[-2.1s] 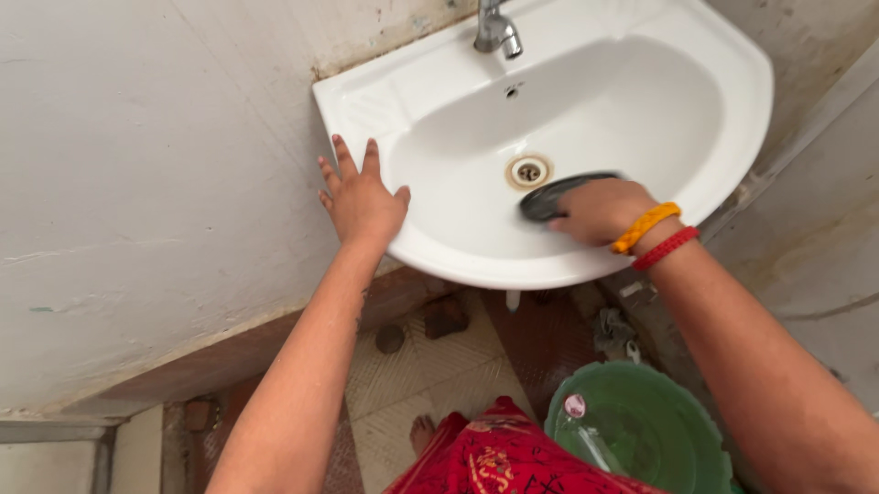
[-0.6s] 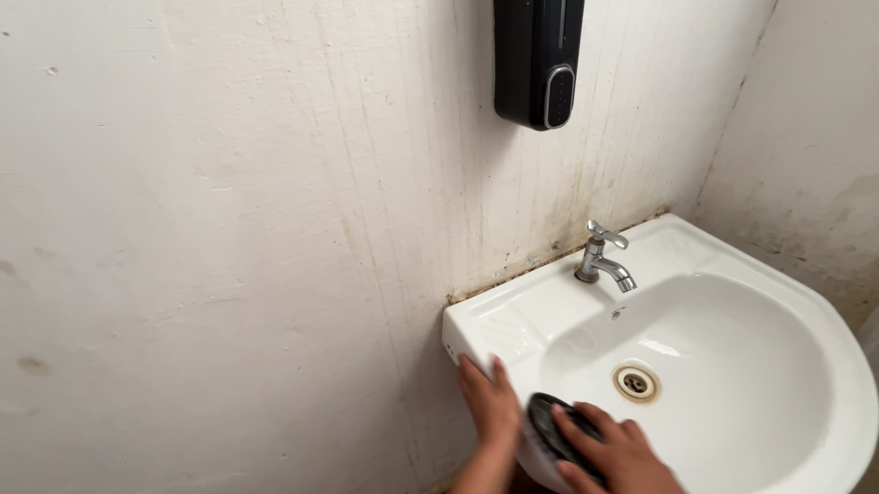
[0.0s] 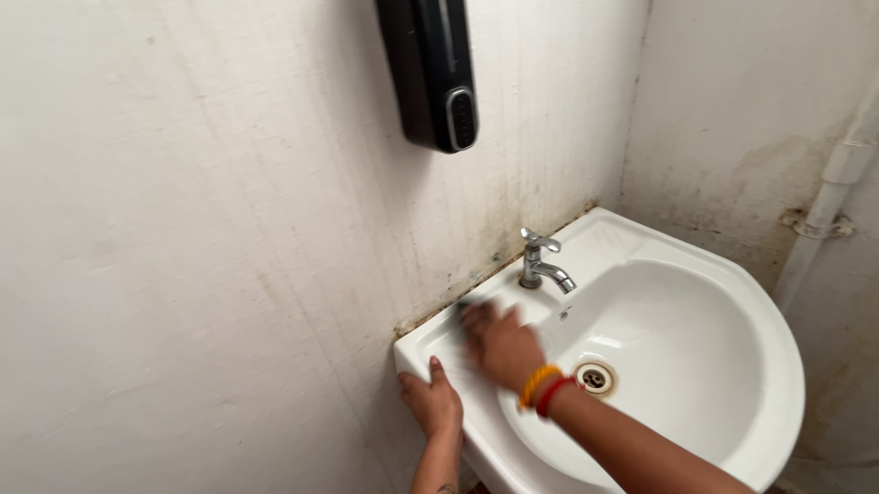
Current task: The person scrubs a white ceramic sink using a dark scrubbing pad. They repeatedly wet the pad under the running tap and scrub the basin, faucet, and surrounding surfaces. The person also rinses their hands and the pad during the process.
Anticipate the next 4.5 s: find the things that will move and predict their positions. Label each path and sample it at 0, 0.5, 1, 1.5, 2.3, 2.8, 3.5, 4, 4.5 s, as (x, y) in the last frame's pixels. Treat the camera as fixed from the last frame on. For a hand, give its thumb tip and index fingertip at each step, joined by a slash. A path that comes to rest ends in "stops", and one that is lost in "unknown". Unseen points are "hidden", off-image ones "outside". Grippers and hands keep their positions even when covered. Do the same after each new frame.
black scrub brush with blue and white bristles: (475, 324) (489, 395) (693, 365) (670, 392) (668, 417) (586, 452) (549, 418) (593, 361) (561, 408)
left hand: (432, 359)/(399, 377) (428, 360)/(400, 364) (501, 416)/(477, 387) (484, 415)/(464, 388) (492, 419)/(475, 393) stops
right hand: (466, 354)/(467, 318) (488, 430)/(476, 377) (687, 387)/(698, 375) (671, 411)/(651, 395) (669, 426)/(653, 413) (596, 473)/(570, 446) (574, 434)/(562, 433) (612, 386)/(595, 370) (553, 436)/(549, 404)

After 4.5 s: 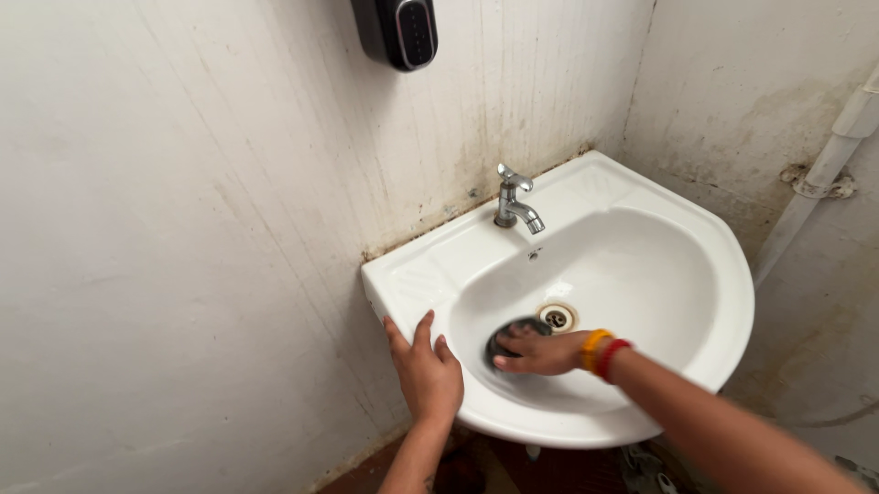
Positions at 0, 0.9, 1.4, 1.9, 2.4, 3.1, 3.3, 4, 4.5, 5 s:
black scrub brush with blue and white bristles: (516, 342) (661, 314) (600, 391) (571, 383) (575, 346) (652, 252) (665, 305) (685, 311) (572, 299) (572, 299)
left hand: (440, 339)/(432, 316) (440, 340)/(430, 317) (442, 338)/(432, 315) (439, 335)/(430, 313) (440, 332)/(432, 311) (437, 330)/(433, 313) (437, 326)/(433, 308) (426, 305)/(399, 292) (421, 303)/(398, 293) (417, 303)/(394, 291)
right hand: (502, 365)/(509, 339) (610, 342)/(630, 314) (586, 392)/(582, 385) (575, 366)/(558, 371) (588, 338)/(590, 341) (656, 275)/(614, 265) (650, 332)/(626, 313) (652, 345)/(638, 312) (576, 275)/(570, 257) (518, 179)/(519, 173)

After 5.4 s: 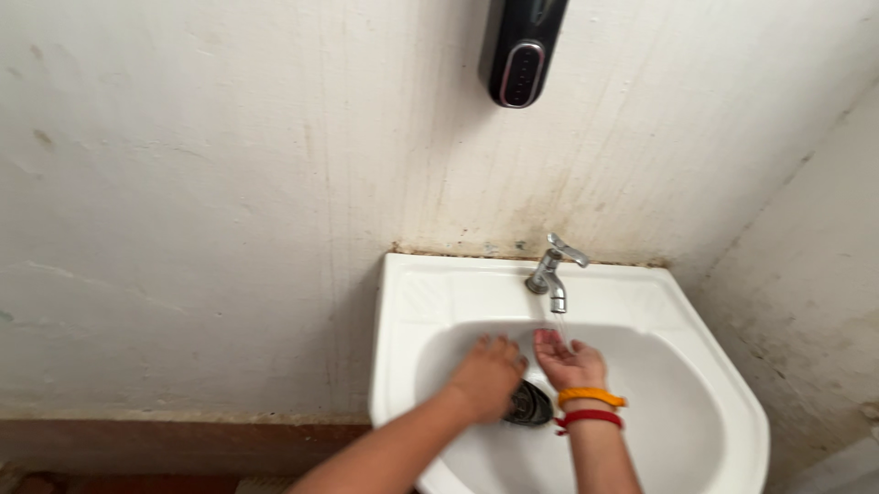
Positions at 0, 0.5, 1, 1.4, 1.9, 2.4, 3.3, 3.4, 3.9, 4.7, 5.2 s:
black scrub brush with blue and white bristles: (519, 402) (516, 420) (445, 305) (429, 307) (441, 311) (437, 317) (425, 313) (426, 314) (427, 313) (421, 311) (408, 311)
left hand: (500, 394)/(513, 369) (502, 447)/(513, 383) (436, 277)/(452, 298) (421, 281)/(443, 299) (432, 284)/(445, 302) stops
right hand: (574, 344)/(558, 332) (571, 341)/(552, 318) (592, 361)/(577, 335) (657, 216)/(626, 224) (569, 340)/(544, 323) (582, 360)/(560, 340) (578, 327)/(552, 321) (574, 327)/(547, 319) (598, 353)/(577, 335) (576, 340)/(554, 325) (566, 333)/(549, 333)

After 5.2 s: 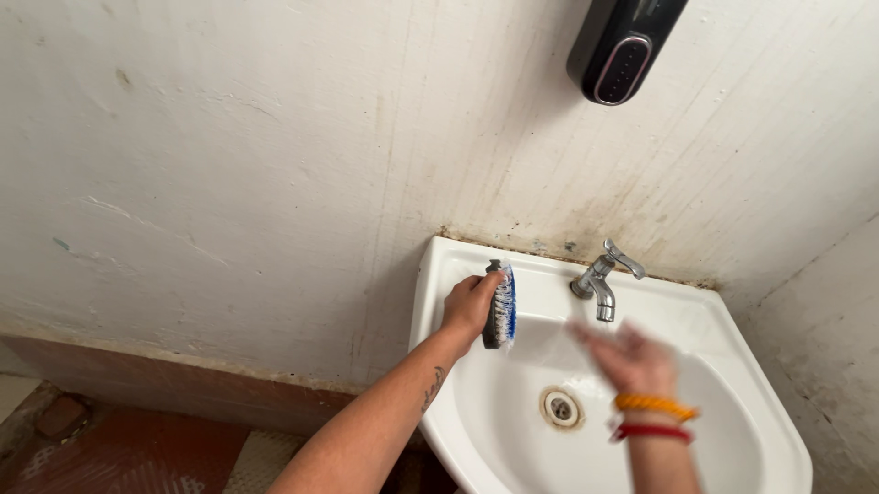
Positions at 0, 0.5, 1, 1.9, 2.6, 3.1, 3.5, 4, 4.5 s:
black scrub brush with blue and white bristles: (500, 303) (504, 305) (503, 304) (499, 304) (492, 314) (589, 408) (621, 454) (582, 411) (519, 405)
left hand: (498, 274)/(500, 290) (505, 275)/(503, 289) (503, 272)/(507, 293) (500, 270)/(503, 288) (497, 279)/(498, 295) (607, 350)/(585, 360) (490, 366)/(480, 307) (472, 346)/(425, 291) (464, 350)/(418, 294)
right hand: (628, 334)/(607, 330) (640, 343)/(611, 334) (631, 349)/(611, 322) (600, 253)/(656, 222) (520, 366)/(556, 346) (581, 416)/(632, 372) (633, 478)/(636, 425) (582, 398)/(600, 383) (490, 388)/(513, 388)

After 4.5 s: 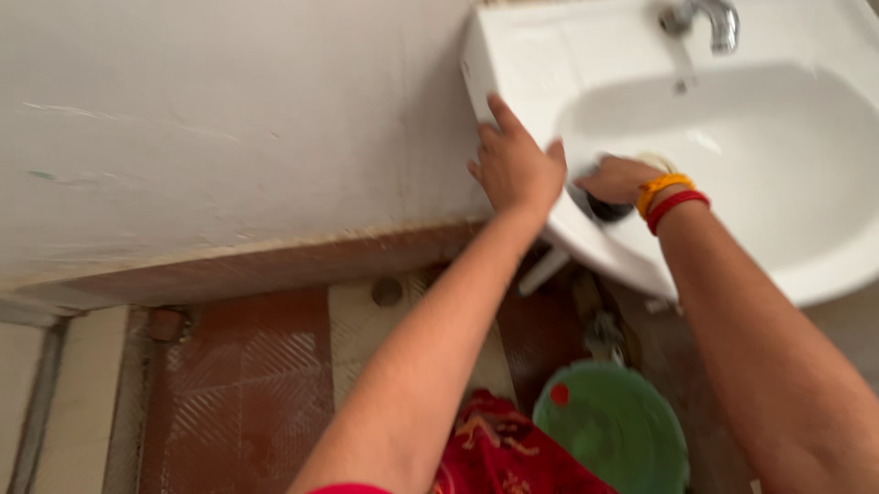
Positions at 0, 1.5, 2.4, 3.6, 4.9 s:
black scrub brush with blue and white bristles: (607, 193) (805, 197) (632, 231) (623, 211) (615, 163)
left hand: (560, 144)/(486, 95) (571, 145)/(502, 92) (571, 142)/(509, 94) (570, 144)/(501, 95) (561, 153)/(491, 106)
right hand: (574, 186)/(593, 180) (766, 216)/(771, 204) (634, 230)/(606, 195) (632, 238)/(612, 188) (595, 207)/(604, 160)

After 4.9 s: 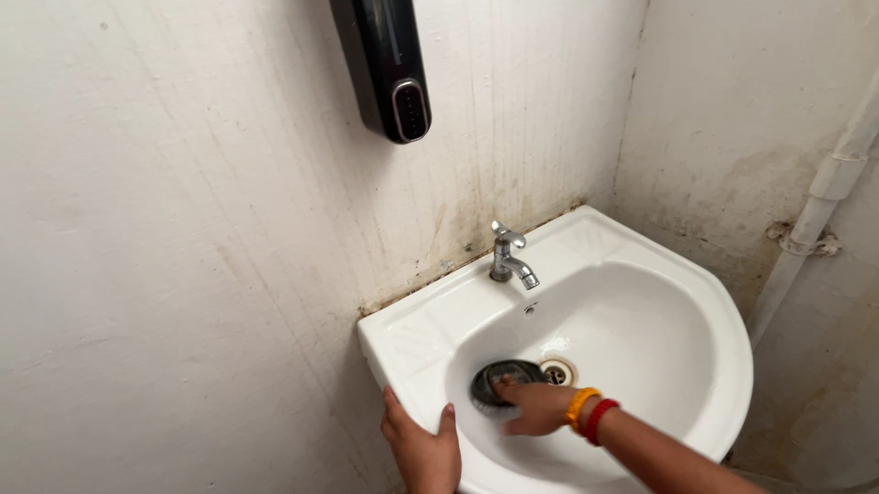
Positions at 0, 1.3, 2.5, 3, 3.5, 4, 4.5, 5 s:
black scrub brush with blue and white bristles: (505, 384) (512, 416) (518, 446) (565, 435) (621, 411) (621, 411) (626, 384) (514, 385)
left hand: (447, 410)/(378, 394) (446, 412)/(378, 399) (442, 410)/(372, 394) (450, 410)/(381, 393) (442, 406)/(373, 388) (441, 409)/(373, 389) (439, 403)/(372, 390) (458, 401)/(432, 349)
right hand: (506, 433)/(499, 382) (493, 433)/(500, 419) (517, 442)/(516, 443) (538, 440)/(530, 453) (585, 430)/(593, 431) (596, 418)/(604, 431) (603, 410)/(616, 385) (579, 408)/(571, 385)

